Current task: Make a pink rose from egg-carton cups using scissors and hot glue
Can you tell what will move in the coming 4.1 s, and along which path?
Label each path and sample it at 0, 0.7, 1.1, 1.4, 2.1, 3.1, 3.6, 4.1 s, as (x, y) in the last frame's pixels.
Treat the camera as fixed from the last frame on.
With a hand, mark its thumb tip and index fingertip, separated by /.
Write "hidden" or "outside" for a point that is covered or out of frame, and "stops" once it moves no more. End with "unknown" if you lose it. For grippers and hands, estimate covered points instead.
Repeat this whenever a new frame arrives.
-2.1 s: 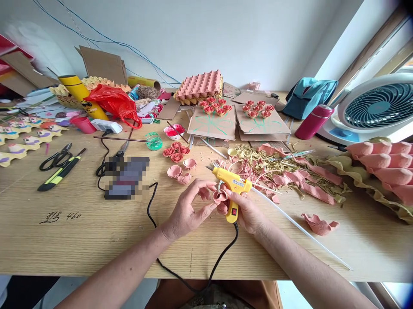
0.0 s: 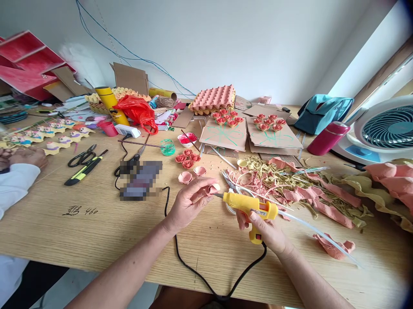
yellow hot glue gun: (252, 207) (252, 209) (252, 209) (251, 210) (252, 211) (246, 194) (247, 195) (253, 194)
pink egg-carton rose bud: (211, 190) (213, 190) (212, 190) (213, 189) (205, 189) (222, 202) stops
left hand: (213, 197)/(217, 184) (213, 197)/(218, 185) (213, 197)/(218, 185) (213, 196)/(218, 185) (210, 192)/(214, 185) (226, 207)/(223, 201) (222, 207)/(227, 203) (218, 205)/(224, 204)
right hand: (250, 213)/(244, 229) (246, 216)/(246, 231) (245, 216)/(247, 231) (244, 217)/(246, 229) (242, 217)/(244, 225) (225, 208)/(230, 199) (227, 208)/(230, 201) (234, 203)/(238, 198)

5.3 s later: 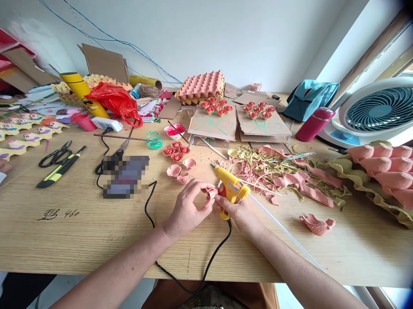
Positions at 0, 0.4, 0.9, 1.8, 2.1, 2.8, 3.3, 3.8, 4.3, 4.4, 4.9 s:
yellow hot glue gun: (232, 185) (234, 185) (230, 197) (228, 201) (228, 200) (227, 203) stops
pink egg-carton rose bud: (212, 193) (202, 186) (196, 182) stops
left hand: (209, 195)/(215, 192) (201, 189)/(204, 184) (196, 185)/(199, 178) (197, 186)/(201, 178) (197, 186)/(201, 178) (198, 185)/(203, 179) (198, 186)/(204, 179) (200, 185)/(203, 180) (201, 184)/(201, 178) stops
right hand: (214, 195)/(219, 196) (218, 194)/(222, 197) (218, 204)/(223, 210) (218, 206)/(228, 212) (219, 206)/(229, 212) stops

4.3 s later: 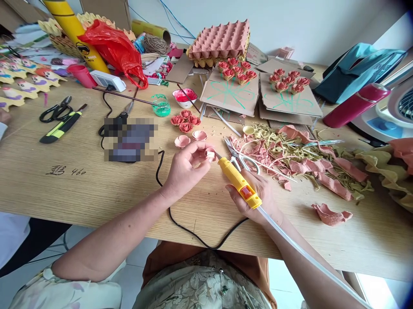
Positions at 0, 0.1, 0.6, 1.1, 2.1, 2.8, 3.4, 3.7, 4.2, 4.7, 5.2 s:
yellow hot glue gun: (240, 183) (240, 183) (240, 183) (249, 182) (259, 165) (251, 163) (251, 163) (252, 163) (252, 164) (263, 159) (252, 165)
pink egg-carton rose bud: (210, 155) (210, 155) (210, 158) (208, 153) (213, 158) (223, 174) (223, 175) (223, 175) (223, 177) (219, 170) (224, 175)
left hand: (213, 158)/(213, 152) (213, 158)/(214, 153) (217, 157)/(216, 153) (212, 156)/(212, 149) (216, 161)/(215, 155) (221, 178)/(227, 175) (222, 177)/(226, 175) (222, 178)/(226, 176) (223, 178)/(225, 178) (218, 171)/(221, 172) (224, 177)/(226, 178)
right hand: (229, 186)/(241, 195) (229, 186)/(241, 195) (229, 185)/(242, 193) (235, 185)/(247, 193) (239, 170)/(242, 175) (231, 176)/(237, 173) (232, 177)/(237, 172) (232, 178)/(237, 173) (231, 179)/(236, 174) (243, 168)/(247, 164) (234, 179)/(237, 171)

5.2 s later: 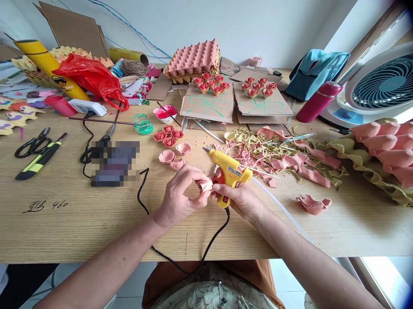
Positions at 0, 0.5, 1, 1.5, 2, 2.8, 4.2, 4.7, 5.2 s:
left hand: (206, 186)/(207, 188) (207, 184)/(210, 183) (208, 186)/(210, 187) (208, 184)/(212, 182) (208, 185)/(211, 186) (207, 186)/(211, 188) (205, 186)/(211, 185) (206, 186)/(210, 186) (207, 188)/(212, 181)

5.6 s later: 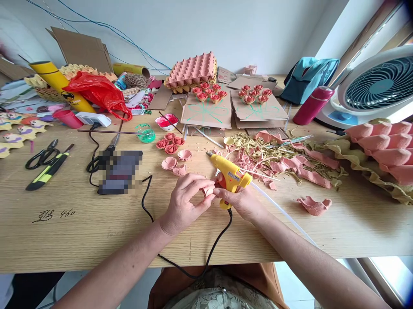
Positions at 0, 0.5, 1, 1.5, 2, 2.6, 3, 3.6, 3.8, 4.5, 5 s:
yellow hot glue gun: (230, 174) (230, 174) (229, 175) (229, 176) (230, 175) (231, 173) (230, 175) (229, 176) (232, 174) (240, 183) (239, 184)
pink egg-carton rose bud: (208, 191) (212, 189) (214, 190) (215, 189) (207, 184) (206, 184) (208, 191) (207, 195) (210, 192) (193, 171) (195, 173)
left hand: (210, 191)/(214, 185) (210, 194)/(211, 185) (211, 197)/(209, 183) (211, 195)/(218, 181) (210, 191)/(209, 181) (211, 191)/(207, 181) (214, 196)/(212, 190) (213, 198)/(213, 194) (213, 200)/(213, 189) (196, 177)/(198, 165) (198, 180)/(200, 168)
right hand: (212, 190)/(220, 183) (218, 187)/(219, 182) (221, 186)/(220, 183) (220, 186)/(220, 186) (220, 182)/(218, 186) (217, 185)/(220, 182) (214, 192)/(218, 184) (214, 195)/(217, 187) (216, 191)/(219, 185) (230, 193)/(230, 201) (229, 194)/(231, 202)

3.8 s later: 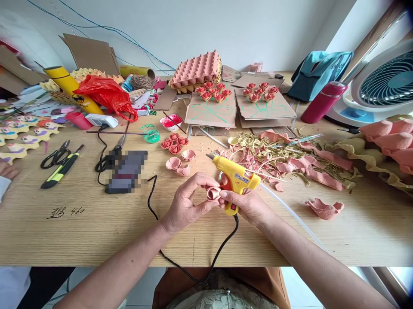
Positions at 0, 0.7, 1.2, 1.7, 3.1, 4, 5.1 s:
yellow hot glue gun: (236, 175) (245, 184) (243, 185) (244, 187) (242, 188) (246, 182) (234, 175)
pink egg-carton rose bud: (214, 193) (197, 171) (199, 173) (201, 175) (200, 174) (193, 170) (210, 184)
left hand: (217, 201)/(216, 190) (200, 177)/(201, 165) (202, 181)/(203, 168) (202, 183)/(205, 168) (200, 180)/(204, 166) (196, 173)/(196, 169) (216, 186)/(212, 187)
right hand: (220, 193)/(223, 186) (235, 194)/(234, 203) (233, 196)/(235, 204) (231, 197)/(238, 205) (228, 197)/(229, 200) (232, 188)/(235, 195) (215, 190)/(218, 184)

